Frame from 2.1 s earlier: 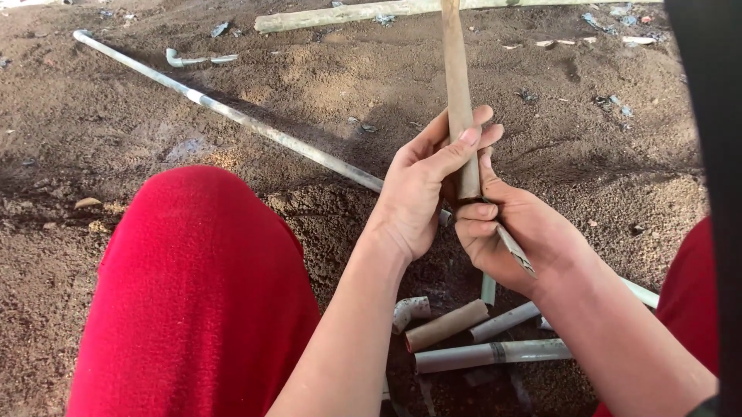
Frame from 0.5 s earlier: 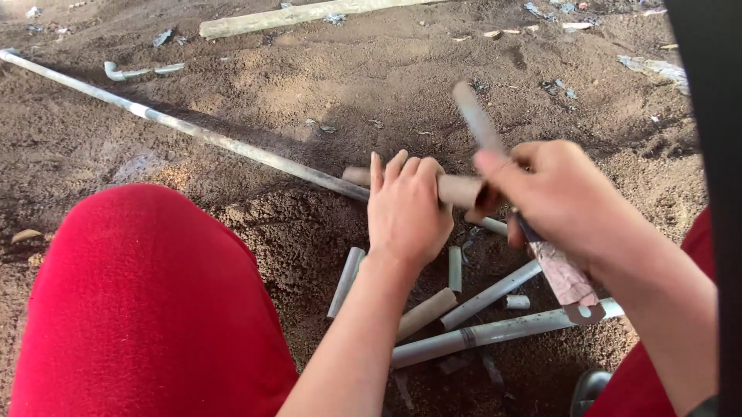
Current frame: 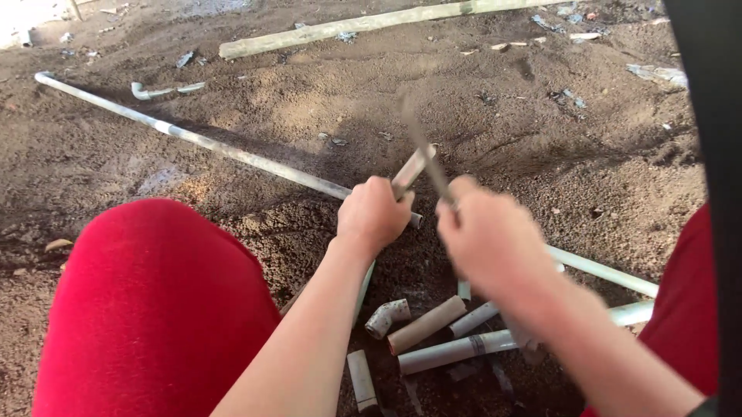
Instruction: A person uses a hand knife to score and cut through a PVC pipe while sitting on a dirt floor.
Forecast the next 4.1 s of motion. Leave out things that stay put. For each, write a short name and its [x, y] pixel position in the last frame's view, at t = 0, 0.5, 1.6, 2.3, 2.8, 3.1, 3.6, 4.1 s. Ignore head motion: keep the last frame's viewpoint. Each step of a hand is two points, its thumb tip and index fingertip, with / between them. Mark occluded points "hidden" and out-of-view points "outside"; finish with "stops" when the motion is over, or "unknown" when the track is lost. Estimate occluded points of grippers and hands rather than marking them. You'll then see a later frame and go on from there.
tan dirt-stained PVC pipe: [354, 236] [325, 290] [305, 281] [315, 283] [315, 283] [316, 283] [330, 280] [324, 279]
hand knife with wrapped handle: [461, 220] [438, 245] [431, 276] [425, 269] [450, 304] [467, 305] [449, 266] [450, 280]
left hand: [403, 199]/[395, 208] [402, 236]/[388, 233] [382, 252]/[386, 253] [382, 246]/[386, 254] [381, 250]/[383, 255] [385, 250]/[386, 251] [404, 246]/[413, 246] [388, 237]/[389, 237]
right hand: [448, 207]/[451, 219] [450, 273]/[452, 254] [439, 300]/[442, 297] [436, 293]/[436, 289] [468, 331]/[464, 337] [492, 352]/[495, 337] [465, 301]/[470, 297] [469, 317]/[473, 317]

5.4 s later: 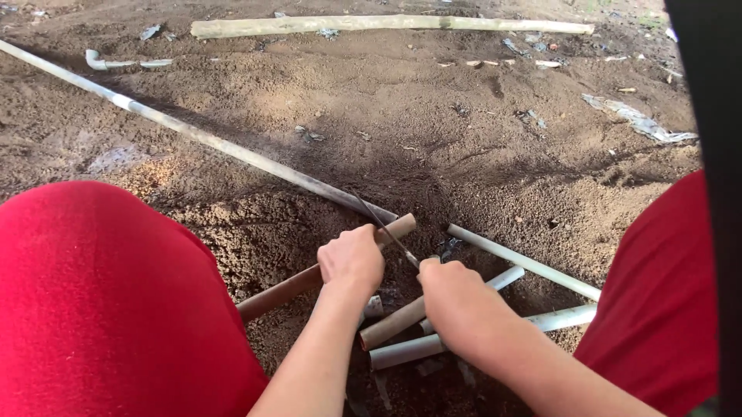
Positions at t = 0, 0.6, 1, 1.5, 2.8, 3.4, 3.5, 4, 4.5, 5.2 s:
tan dirt-stained PVC pipe: [301, 283] [301, 285] [292, 285] [303, 284] [306, 317] [404, 311] [403, 309] [397, 302] [391, 283] [395, 288]
hand knife with wrapped handle: [419, 266] [410, 268] [398, 285] [413, 263] [413, 265] [434, 269] [435, 272] [418, 270] [405, 264] [410, 268]
left hand: [368, 243]/[370, 251] [362, 243]/[363, 251] [373, 226]/[366, 247] [366, 246]/[368, 251] [370, 267]/[358, 279] [366, 224]/[395, 230] [362, 219]/[391, 223] [371, 206]/[370, 197] [359, 172]/[382, 167] [392, 182]/[398, 182]
right hand: [428, 288]/[428, 298] [424, 291]/[428, 302] [416, 315]/[413, 317] [424, 280]/[423, 296] [418, 280]/[413, 309] [394, 276]/[408, 307] [394, 283]/[406, 307] [398, 262]/[389, 296] [398, 262]/[381, 275] [404, 271]/[389, 284]

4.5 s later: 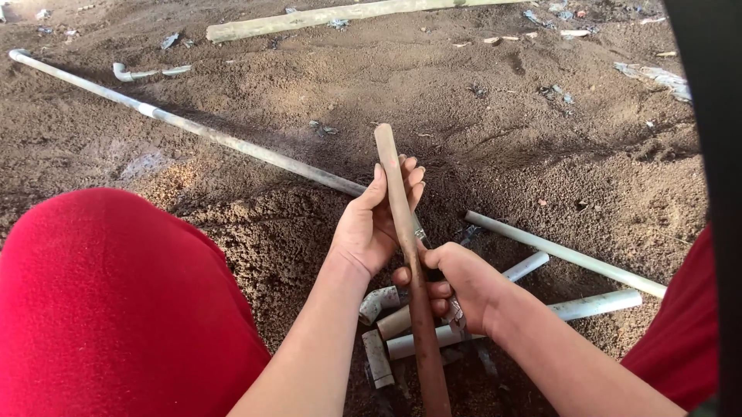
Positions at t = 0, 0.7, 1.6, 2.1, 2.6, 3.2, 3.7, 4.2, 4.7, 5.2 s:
tan dirt-stained PVC pipe: [415, 272] [420, 277] [452, 270] [504, 239] [470, 239] [365, 197] [360, 196] [357, 191] [360, 194] [360, 203]
hand knife with wrapped handle: [429, 253] [435, 257] [475, 281] [494, 274] [499, 266] [491, 272] [464, 266] [445, 265] [430, 266] [408, 279]
left hand: [377, 163]/[400, 156] [411, 170]/[418, 170] [414, 220]/[421, 216] [472, 291]/[466, 305] [451, 267]/[429, 261] [350, 162]/[335, 173] [386, 179]/[354, 166] [377, 185]/[350, 174] [369, 220]/[359, 189] [387, 230]/[361, 209]
right hand: [422, 251]/[405, 265] [428, 261]/[413, 274] [479, 257]/[461, 259] [515, 252]/[500, 237] [493, 251]/[484, 236] [482, 272]/[471, 267] [458, 267]/[443, 263] [437, 272]/[424, 273] [419, 278]/[404, 282] [406, 293]/[400, 305]

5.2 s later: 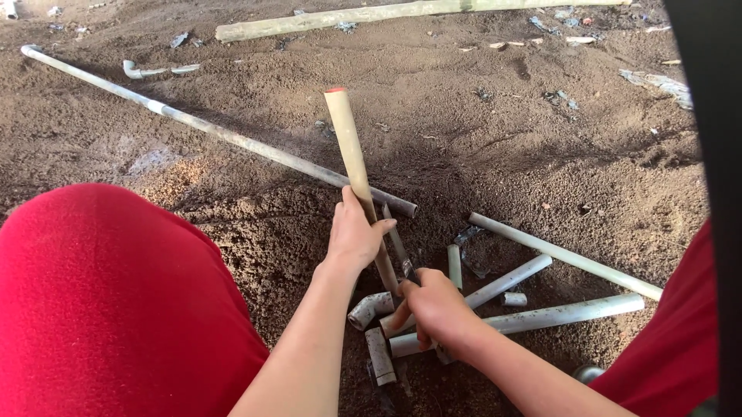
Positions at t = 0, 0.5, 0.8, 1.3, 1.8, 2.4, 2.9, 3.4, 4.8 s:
tan dirt-stained PVC pipe: [363, 197] [344, 211] [349, 205] [347, 202] [338, 208] [345, 205] [333, 198] [329, 196] [328, 195]
hand knife with wrapped handle: [409, 272] [414, 291] [426, 306] [431, 299] [431, 304] [426, 290] [412, 283] [405, 271] [404, 275]
left hand: [389, 224]/[363, 203] [371, 242]/[367, 235] [375, 241]/[367, 232] [378, 236]/[372, 232] [376, 233]/[363, 239] [381, 232]/[375, 233] [373, 226]/[359, 228] stops
right hand: [407, 285]/[400, 297] [412, 303]/[415, 319] [424, 316]/[432, 355] [426, 305]/[423, 330] [428, 316]/[428, 336] [423, 300]/[423, 319] [408, 286]/[405, 307] [400, 277]/[396, 300] [402, 286]/[395, 304]

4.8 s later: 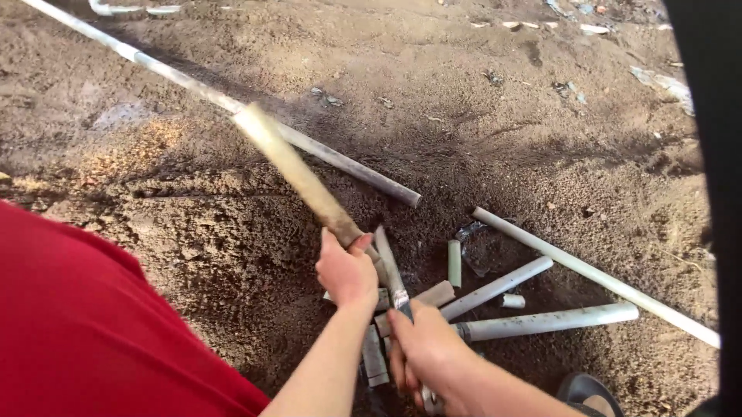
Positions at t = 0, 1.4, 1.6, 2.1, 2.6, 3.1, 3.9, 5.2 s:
tan dirt-stained PVC pipe: [318, 198] [310, 202] [337, 191] [352, 185] [349, 184] stops
hand knife with wrapped handle: [401, 302] [403, 308] [411, 289] [419, 286] [416, 287] [410, 291] stops
left hand: [362, 237]/[351, 235] [360, 232]/[343, 237] [372, 242]/[357, 227] [388, 236]/[363, 223] [382, 240]/[362, 221] [374, 239]/[351, 222] [378, 233]/[354, 219] [381, 233]/[366, 231]
right hand: [398, 315]/[388, 335] [399, 318]/[395, 341] [406, 297]/[401, 320] [414, 294]/[406, 317] [410, 295]/[404, 320] [405, 300]/[398, 325] [404, 295]/[396, 317] [404, 293]/[398, 316]

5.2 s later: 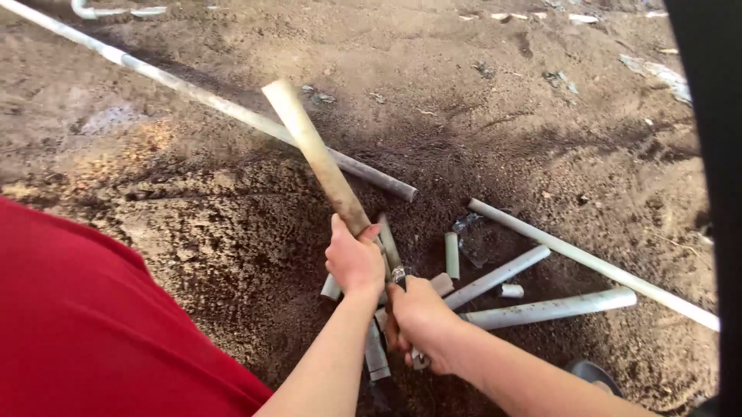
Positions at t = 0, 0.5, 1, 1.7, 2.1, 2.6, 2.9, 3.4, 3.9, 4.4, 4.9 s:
tan dirt-stained PVC pipe: [330, 180] [320, 187] [325, 186] [315, 186] [309, 189] [320, 182] [305, 190] [311, 183] [323, 179] [333, 173] [322, 180]
left hand: [368, 228]/[353, 226] [364, 227]/[346, 225] [364, 229]/[350, 223] [359, 226]/[346, 222] [355, 226]/[343, 224] [364, 223]/[347, 225] [350, 219]/[331, 222] [356, 222]/[341, 220] [363, 221]/[349, 221] [370, 222]/[350, 215] [364, 222]/[352, 222]
right hand: [393, 287]/[387, 310] [390, 289]/[383, 315] [393, 292]/[384, 318] [388, 287]/[381, 315] [384, 290]/[377, 315] [385, 285]/[378, 312] [380, 294]/[374, 324] [384, 286]/[375, 314] [387, 282]/[379, 310] [392, 283]/[387, 312] [387, 293]/[377, 322]

